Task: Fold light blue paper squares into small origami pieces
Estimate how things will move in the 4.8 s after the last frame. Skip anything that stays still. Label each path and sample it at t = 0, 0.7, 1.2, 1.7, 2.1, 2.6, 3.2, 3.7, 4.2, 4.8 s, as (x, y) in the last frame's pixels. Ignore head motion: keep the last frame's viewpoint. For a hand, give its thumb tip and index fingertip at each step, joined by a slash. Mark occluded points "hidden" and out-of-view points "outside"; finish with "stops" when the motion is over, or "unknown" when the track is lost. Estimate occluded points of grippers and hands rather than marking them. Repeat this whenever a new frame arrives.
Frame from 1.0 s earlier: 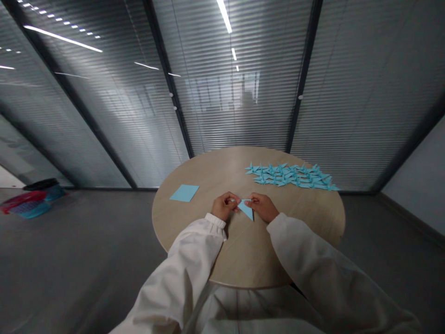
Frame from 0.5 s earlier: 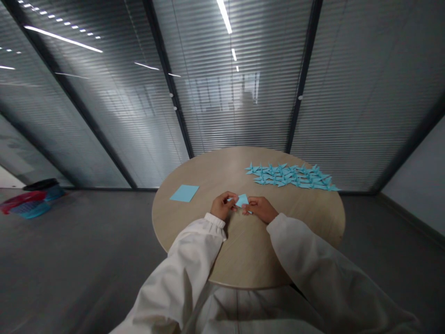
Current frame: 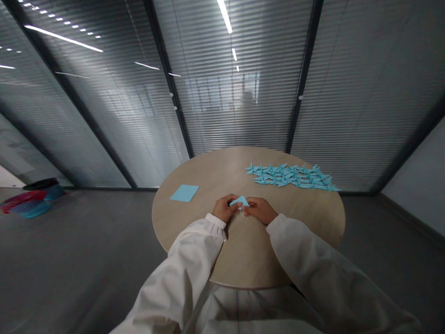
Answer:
light blue folded origami paper: (241, 201) (240, 205) (242, 212) (240, 208) (237, 202) (237, 201) (239, 202) (242, 206) (244, 209) (241, 204)
left hand: (244, 204)/(240, 204) (242, 203)/(240, 204) (241, 202)/(240, 206) (239, 199)/(239, 203) (242, 202)/(236, 200) (245, 206)/(239, 203) (245, 206)/(241, 205) (247, 209)/(242, 208) (248, 211)/(242, 208) (242, 201)/(235, 196)

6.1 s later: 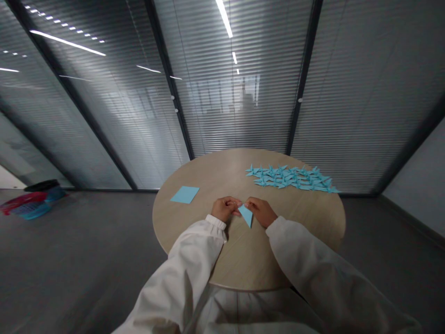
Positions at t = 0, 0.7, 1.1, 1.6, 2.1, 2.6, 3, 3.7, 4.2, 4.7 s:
light blue folded origami paper: (246, 214) (248, 206) (247, 199) (242, 205) (241, 205) (236, 201) (234, 200) (241, 203) (245, 203) (239, 209)
left hand: (244, 204)/(241, 204) (246, 208)/(243, 206) (244, 204)/(241, 203) (242, 202)/(239, 206) (240, 200)/(238, 205) (234, 196)/(235, 199) (232, 195)/(233, 198) (240, 199)/(241, 193) (242, 202)/(242, 195) (241, 201)/(238, 202)
right hand: (246, 205)/(248, 210) (248, 199)/(248, 196) (247, 202)/(247, 200) (244, 209)/(245, 201) (245, 208)/(244, 198) (248, 200)/(242, 195) (246, 203)/(240, 195) (247, 202)/(245, 200) (250, 200)/(249, 199) (245, 201)/(245, 205)

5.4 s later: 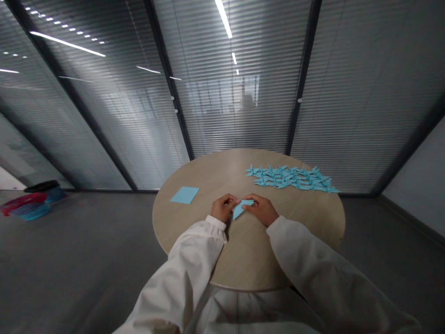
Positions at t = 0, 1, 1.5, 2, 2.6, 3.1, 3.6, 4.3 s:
light blue folded origami paper: (240, 208) (241, 205) (239, 202) (241, 197) (243, 194) (241, 197) (237, 198) (239, 202)
left hand: (241, 200)/(237, 204) (243, 204)/(239, 207) (244, 208)/(243, 207) (241, 202)/(241, 206) (236, 197)/(237, 201) (235, 199)/(234, 194) (238, 201)/(237, 194) (243, 203)/(241, 199)
right hand: (244, 206)/(243, 201) (246, 205)/(245, 207) (247, 202)/(245, 204) (249, 199)/(247, 199) (252, 195)/(251, 196) (251, 197)/(249, 197) (244, 205)/(243, 202) (245, 205)/(242, 200)

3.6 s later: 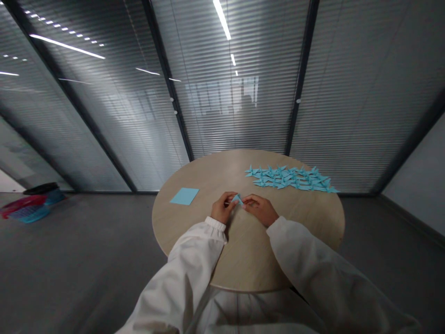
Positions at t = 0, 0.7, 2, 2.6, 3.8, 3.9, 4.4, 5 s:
light blue folded origami paper: (237, 199) (239, 203) (239, 207) (238, 203) (245, 208) (245, 208) (246, 204) (244, 203)
left hand: (238, 202)/(237, 195) (243, 204)/(240, 200) (239, 201)/(237, 203) (243, 207)/(240, 206) (243, 207)/(242, 212) (243, 207)/(241, 213) (244, 208)/(242, 196) (243, 206)/(242, 197)
right hand: (244, 206)/(243, 203) (245, 206)/(242, 201) (245, 206)/(246, 206) (246, 204)/(246, 205) (248, 201)/(248, 203) stops

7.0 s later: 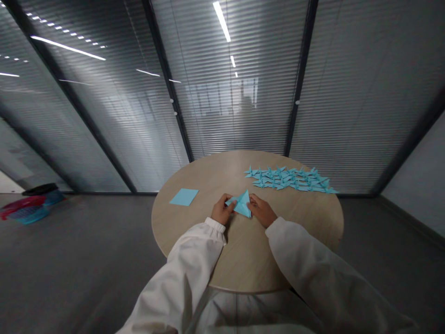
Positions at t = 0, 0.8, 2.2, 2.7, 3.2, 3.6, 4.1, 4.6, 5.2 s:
light blue folded origami paper: (242, 205) (240, 205) (240, 194) (236, 194) (239, 195) (239, 195) (241, 196) stops
left hand: (237, 202)/(234, 202) (236, 199)/(232, 201) (236, 198)/(243, 200) (234, 196)/(234, 197) (238, 200)/(240, 199) (242, 206)/(241, 205) (242, 205)/(236, 203) (241, 206)/(237, 201) (235, 199)/(232, 199)
right hand: (248, 204)/(244, 202) (246, 205)/(245, 202) (251, 199)/(248, 199) (243, 211)/(238, 210) (245, 203)/(248, 203) (246, 203)/(250, 201) (245, 205)/(248, 198) (244, 208)/(245, 203) (244, 208)/(243, 205)

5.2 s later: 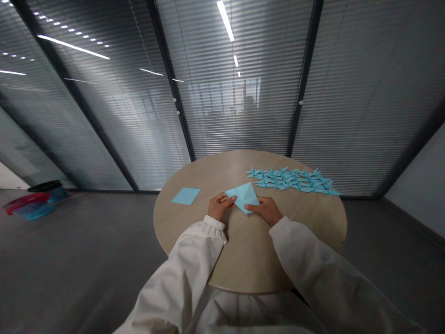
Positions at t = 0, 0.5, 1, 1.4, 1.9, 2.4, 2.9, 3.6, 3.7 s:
left hand: (237, 198)/(234, 198) (233, 195)/(231, 197) (230, 194)/(230, 197) (228, 192)/(228, 198) (228, 193)/(225, 200) (237, 198)/(235, 202) (242, 202)/(239, 206) (244, 204)/(242, 213) (243, 204)/(240, 213)

